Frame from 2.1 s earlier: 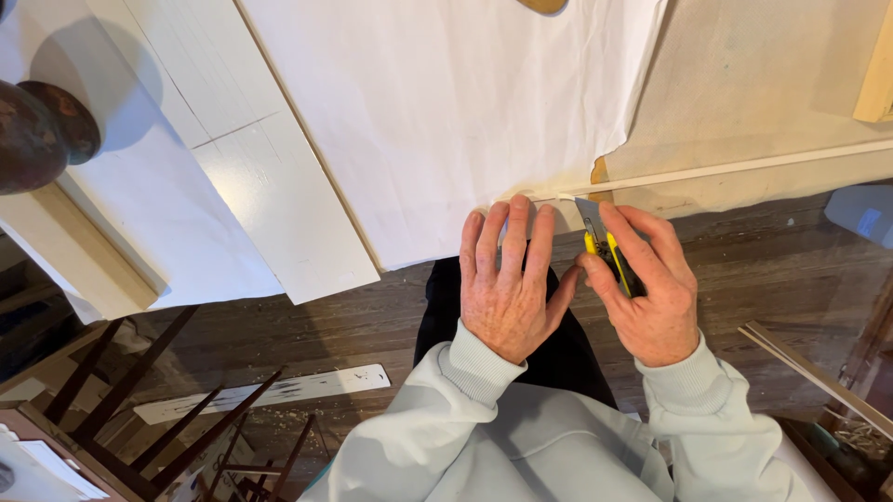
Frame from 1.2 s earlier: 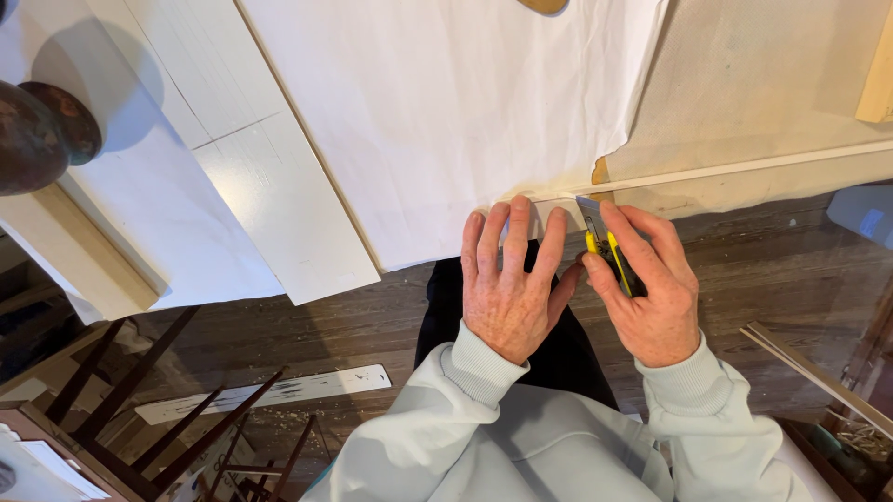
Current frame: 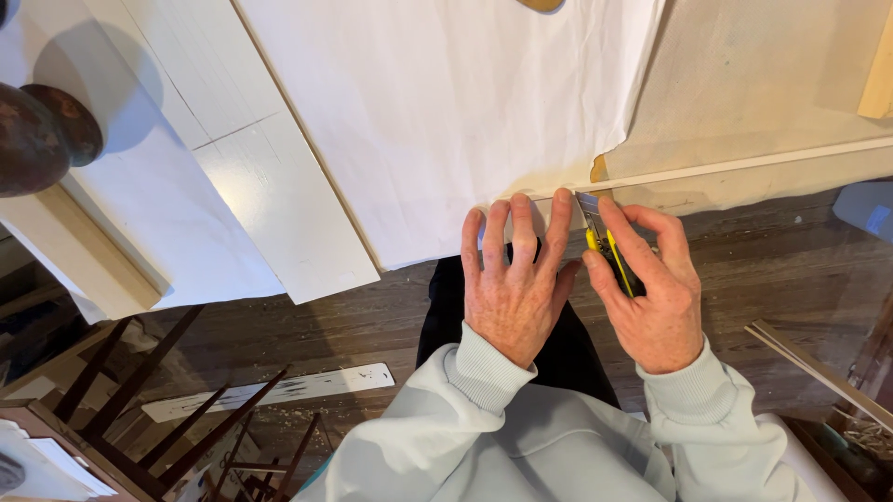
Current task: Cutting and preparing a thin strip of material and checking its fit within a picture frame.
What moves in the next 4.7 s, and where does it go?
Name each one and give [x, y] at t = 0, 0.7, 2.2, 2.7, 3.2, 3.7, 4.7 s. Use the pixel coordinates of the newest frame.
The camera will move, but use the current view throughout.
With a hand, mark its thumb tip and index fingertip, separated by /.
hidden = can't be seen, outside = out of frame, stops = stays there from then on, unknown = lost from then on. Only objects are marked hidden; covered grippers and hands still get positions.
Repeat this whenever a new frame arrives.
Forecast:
yellow and black utility knife: [608, 248] [574, 305] [381, 316] [383, 317] [386, 322] [372, 327] [362, 339]
left hand: [572, 249]/[567, 192] [493, 295]/[493, 245] [347, 318]/[335, 287] [336, 315]/[323, 281] [330, 313]/[323, 283] [347, 319]/[324, 293] [371, 334]/[333, 304]
right hand: [588, 251]/[600, 203] [556, 309]/[578, 254] [374, 325]/[363, 278] [381, 322]/[368, 278] [378, 327]/[366, 286] [370, 338]/[349, 301] [361, 349]/[335, 312]

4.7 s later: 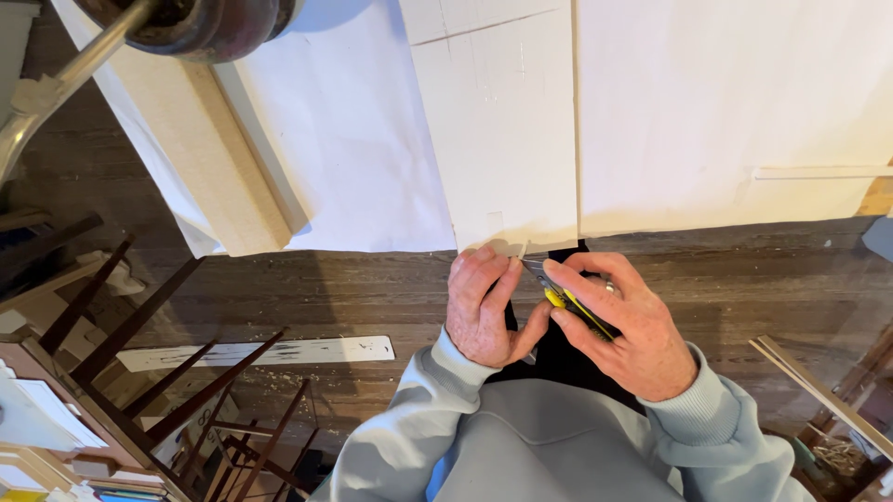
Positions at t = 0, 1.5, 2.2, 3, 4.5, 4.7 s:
yellow and black utility knife: [569, 298] outside outside outside outside outside
small piece of white tape: [520, 254] outside outside outside outside outside
left hand: [551, 295]/[522, 256] [817, 286]/[887, 243] outside outside outside outside
right hand: [556, 309]/[545, 265] outside outside outside outside outside

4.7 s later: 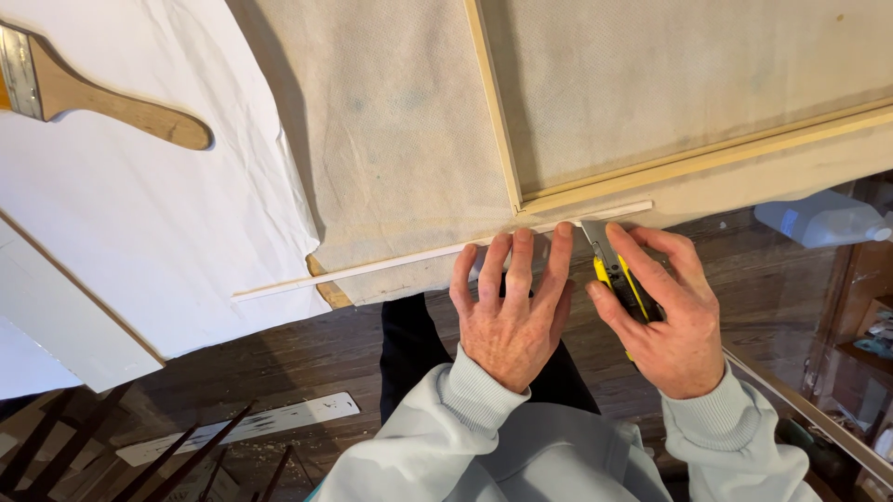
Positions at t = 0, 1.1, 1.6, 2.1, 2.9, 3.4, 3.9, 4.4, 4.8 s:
yellow and black utility knife: [618, 279] [619, 282] [592, 352] [284, 416] [205, 391] [216, 390] [216, 395] [194, 417] [263, 433]
left hand: [561, 268]/[570, 228] [526, 261]/[568, 218] [494, 301]/[497, 262] [245, 421]/[223, 406] [196, 385]/[170, 355] [197, 384]/[162, 358] [198, 393]/[161, 364] [200, 390]/[164, 376] [233, 397]/[180, 397]
right hand: [592, 286]/[609, 235] [600, 293]/[613, 237] [567, 347]/[602, 304] [280, 421]/[275, 372] [209, 398]/[192, 353] [217, 399]/[204, 353] [221, 405]/[200, 363] [198, 422]/[168, 388] [260, 429]/[250, 380]

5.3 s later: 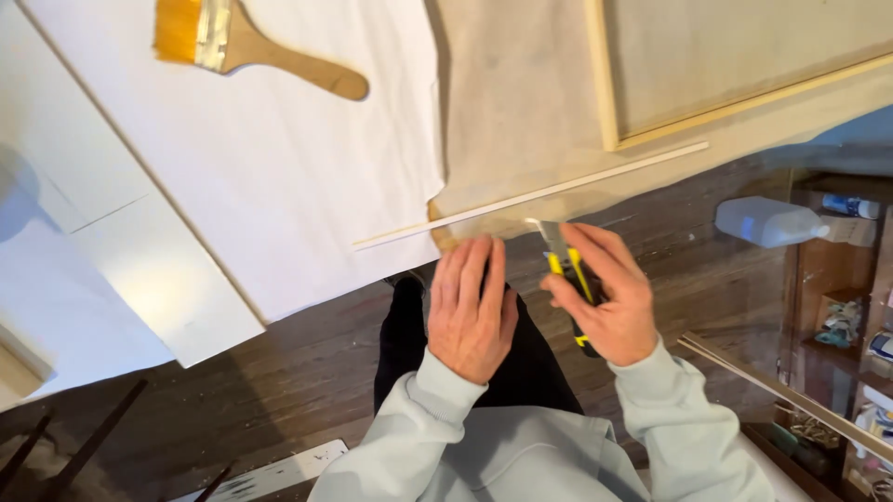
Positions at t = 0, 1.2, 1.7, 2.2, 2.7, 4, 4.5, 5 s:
yellow and black utility knife: [572, 282] [582, 249] [579, 246] [576, 247] [559, 99] [354, 154] stops
small piece of white tape: [532, 222] [538, 200] [538, 196] hidden hidden hidden hidden hidden
left hand: [508, 283]/[500, 244] [535, 246]/[535, 204] [541, 248]/[534, 198] [540, 240]/[529, 194] [537, 260]/[536, 204] [588, 234]/[586, 183] [593, 236]/[598, 180] [599, 249]/[605, 194]
right hand: [552, 278]/[567, 225] [558, 256]/[571, 205] [556, 255]/[567, 205] [556, 253]/[563, 205] [538, 131]/[546, 29] [635, 158]/[635, 158] [648, 156]/[649, 155] [666, 175]/[660, 174]

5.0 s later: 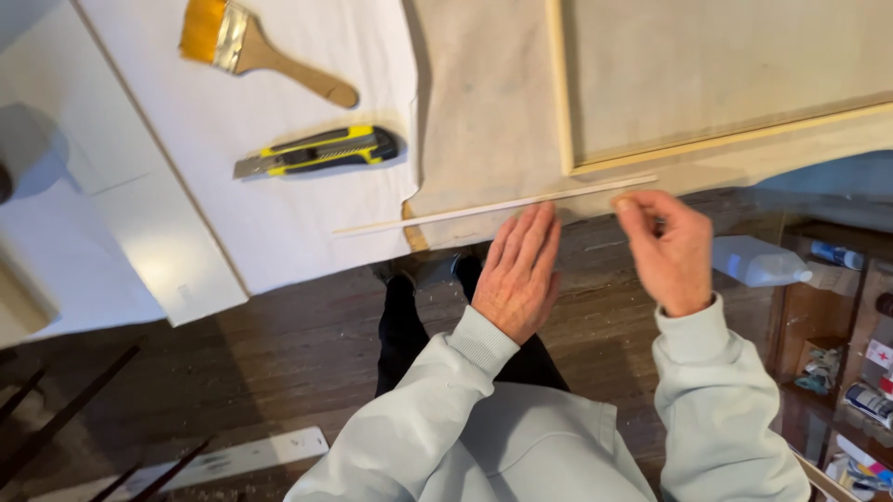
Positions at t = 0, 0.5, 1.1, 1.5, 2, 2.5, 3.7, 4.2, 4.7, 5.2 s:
thin pale wooden strip: [497, 206] [497, 206] [497, 206] [497, 206] [497, 206] [479, 214] outside outside outside outside
left hand: [554, 268]/[556, 218] [489, 271]/[479, 223] [481, 272]/[480, 233] [516, 289]/[514, 245] [506, 282]/[506, 241] [479, 247]/[466, 210] outside outside outside outside
right hand: [619, 204]/[614, 203] [506, 211]/[505, 209] [492, 218]/[488, 211] [420, 229]/[426, 224] [413, 230]/[419, 225] [530, 263]/[528, 259] outside outside outside outside

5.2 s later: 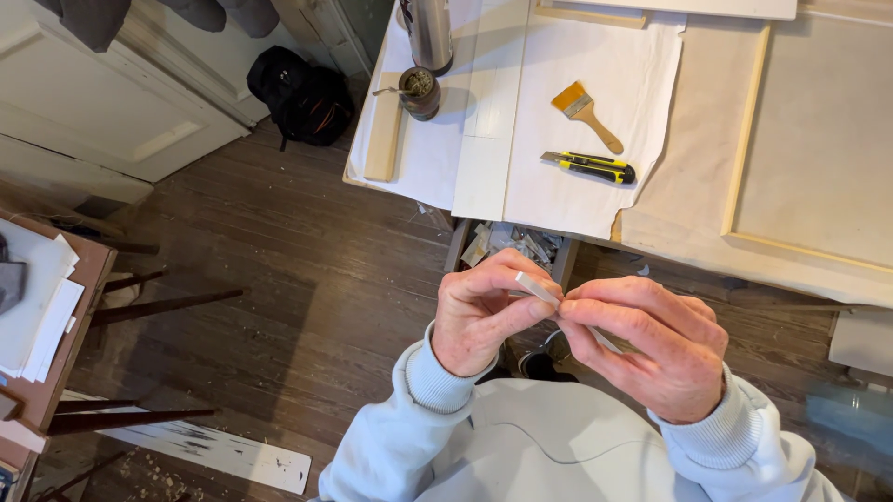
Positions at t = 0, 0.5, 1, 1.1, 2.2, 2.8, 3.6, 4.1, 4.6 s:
thin pale wooden strip: [565, 308] [555, 308] [518, 300] [515, 300] [464, 290] [454, 289] [447, 279] [441, 264] [421, 271]
left hand: [546, 309]/[543, 295] [538, 309]/[536, 295] [508, 300]/[506, 290] [502, 293]/[506, 285] [417, 278]/[421, 264] [492, 315]/[500, 305] [490, 313]/[500, 307] [486, 306]/[495, 299] [434, 286]/[438, 277]
right hand: [563, 316]/[571, 308] [555, 327]/[566, 311] [527, 305]/[528, 300] [525, 287]/[524, 296] [517, 315]/[512, 311] [523, 322]/[526, 327] [517, 326]/[516, 330] [522, 317]/[517, 319] [563, 255]/[560, 246]

